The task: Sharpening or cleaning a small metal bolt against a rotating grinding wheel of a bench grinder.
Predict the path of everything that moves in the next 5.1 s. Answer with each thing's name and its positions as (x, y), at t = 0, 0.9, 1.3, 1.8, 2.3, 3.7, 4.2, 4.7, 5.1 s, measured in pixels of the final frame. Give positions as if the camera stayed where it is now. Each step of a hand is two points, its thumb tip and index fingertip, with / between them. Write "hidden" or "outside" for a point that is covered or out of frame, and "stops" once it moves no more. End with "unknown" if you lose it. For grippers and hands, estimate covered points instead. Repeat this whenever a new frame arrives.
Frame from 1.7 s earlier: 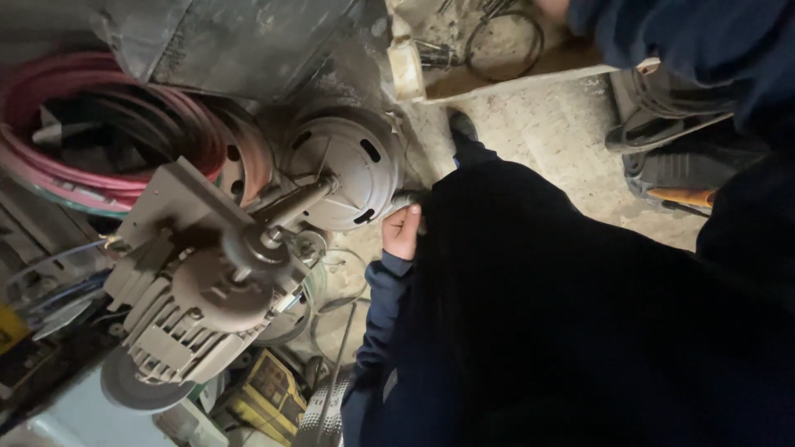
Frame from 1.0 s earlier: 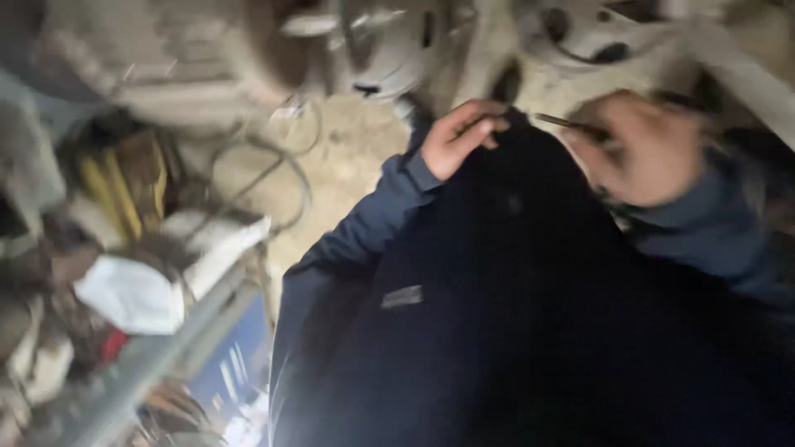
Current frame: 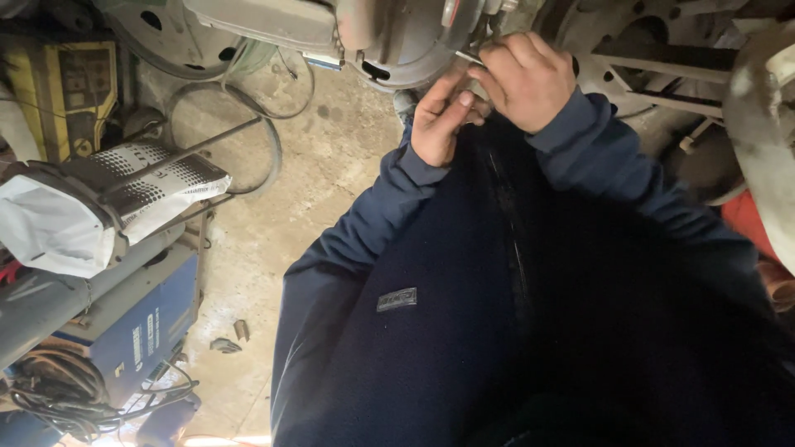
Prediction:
small metal bolt: (472, 58) (460, 61) (458, 69) (463, 53) (462, 47) (471, 38) (458, 37) stops
left hand: (467, 98)/(469, 62) (459, 99)/(464, 65) (460, 81)/(467, 80) (457, 72)/(467, 61) (456, 83)/(463, 54) (442, 50)/(442, 50) (431, 47)/(436, 44) (423, 43)/(431, 43) (428, 39)/(436, 44)
right hand: (476, 73)/(487, 58) (474, 55)/(480, 82) (473, 74)/(481, 75) (477, 63)/(483, 51) (473, 48)/(485, 55) (506, 27)/(488, 68) (495, 25)/(474, 70) (487, 25)/(466, 59) (496, 26)/(478, 65)

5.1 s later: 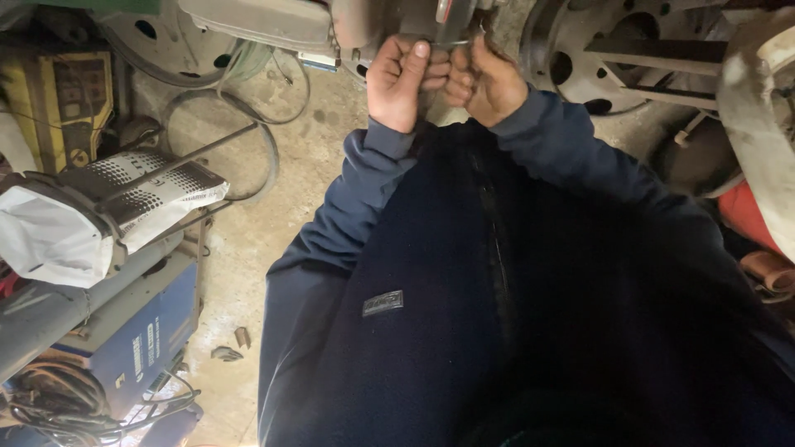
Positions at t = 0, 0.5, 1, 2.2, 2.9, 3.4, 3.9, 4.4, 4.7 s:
small metal bolt: (447, 43) (438, 42) (452, 42) (432, 46) (447, 69) (458, 60) (458, 50) stops
left hand: (418, 46)/(425, 51) (414, 41)/(422, 49) (422, 40)/(425, 54) (406, 37)/(419, 59) (428, 86)/(436, 75) (436, 100)/(441, 61) (444, 113)/(443, 59) stops
right hand: (484, 34)/(467, 72) (478, 38)/(458, 61) (484, 38)/(471, 46) (469, 44)/(450, 63) (448, 80)/(457, 63) (463, 69)/(466, 55) (466, 56)/(475, 51) (460, 48)/(474, 57) (469, 41)/(470, 64)

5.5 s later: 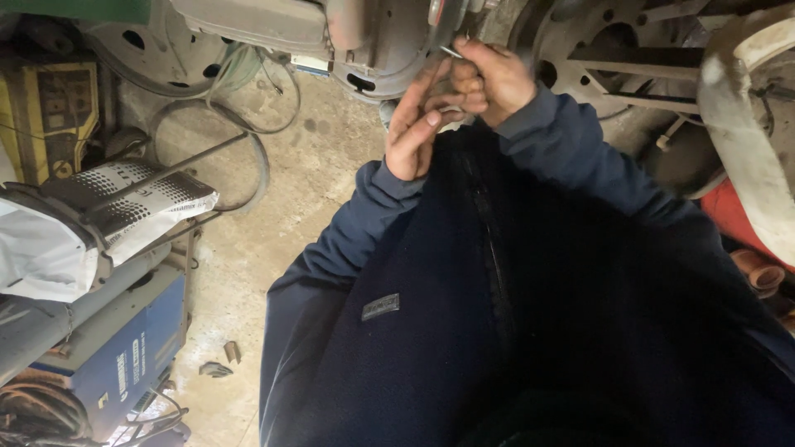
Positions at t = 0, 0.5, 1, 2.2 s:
small metal bolt: (451, 52) (445, 62) (444, 64) (626, 162)
left hand: (436, 117)/(437, 59) (449, 122)/(434, 69) (451, 126)/(437, 71) (598, 155)/(610, 133)
right hand: (464, 41)/(464, 67) (458, 61)/(450, 94) (456, 68)/(436, 93) (620, 178)/(634, 166)

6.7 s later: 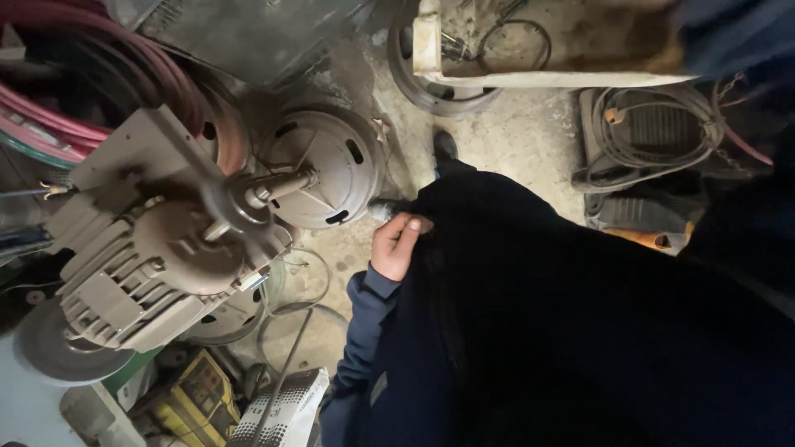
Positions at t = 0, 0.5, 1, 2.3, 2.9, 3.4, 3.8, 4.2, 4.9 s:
left hand: (417, 222)/(425, 221) (416, 220)/(423, 236) (402, 213)/(410, 212) (310, 226)/(300, 211) (309, 224)/(298, 209) (311, 223)/(297, 208) (311, 223)/(298, 210) (304, 230)/(292, 218) (306, 241)/(295, 228)

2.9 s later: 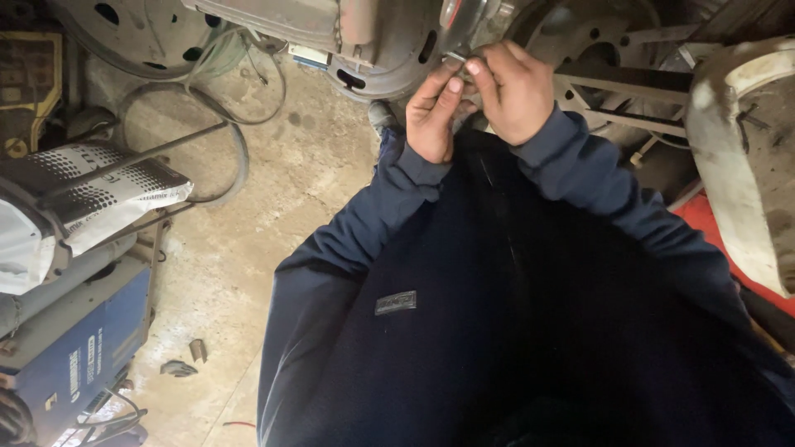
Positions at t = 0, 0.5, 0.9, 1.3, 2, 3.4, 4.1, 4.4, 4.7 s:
small metal bolt: (458, 57) (460, 53) (460, 55) (456, 60) (457, 81) (474, 54) stops
left hand: (454, 84)/(460, 61) (456, 86)/(462, 59) (453, 86)/(459, 62) (442, 84)/(448, 61) (448, 95)/(452, 72) (472, 113)/(445, 45) (475, 117)/(444, 41) (467, 113)/(444, 48) (469, 115)/(444, 43)
right hand: (471, 61)/(478, 63) (475, 53)/(472, 73) (476, 53)/(467, 74) (472, 66)/(457, 88) (470, 84)/(473, 96) (494, 58)/(498, 56) (490, 65)/(495, 57) (492, 61)/(501, 52) (493, 62)/(500, 50)

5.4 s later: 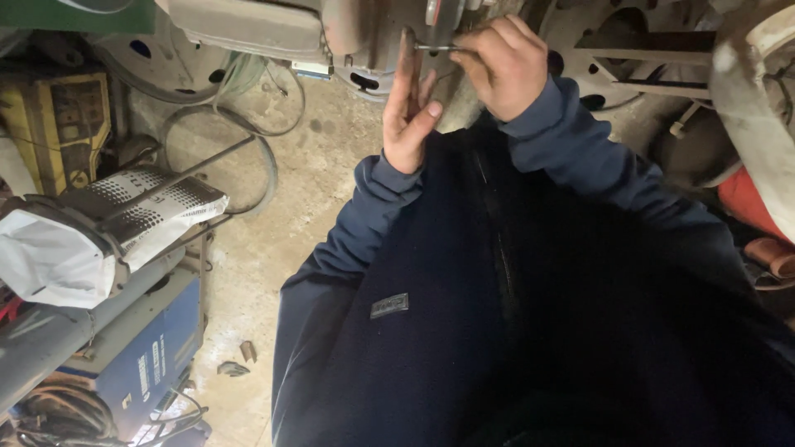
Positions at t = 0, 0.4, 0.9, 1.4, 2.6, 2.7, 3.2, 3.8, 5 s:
small metal bolt: (436, 48) (437, 50) (432, 48) (432, 49) (433, 77) (442, 76) (444, 57) (445, 53) (440, 61)
left hand: (436, 110)/(408, 46) (436, 112)/(411, 48) (445, 109)/(405, 40) (437, 107)/(403, 42) (423, 107)/(426, 74) (423, 108)/(421, 69) (459, 119)/(412, 51) (458, 115)/(410, 45) (450, 113)/(412, 51)
right hand: (455, 53)/(464, 42) (457, 55)/(460, 45) (460, 55)/(457, 45) (458, 58)/(460, 50) (447, 78)/(459, 64) (447, 83)/(464, 72) (455, 65)/(466, 50) (450, 61)/(464, 48) (461, 46)/(470, 86)

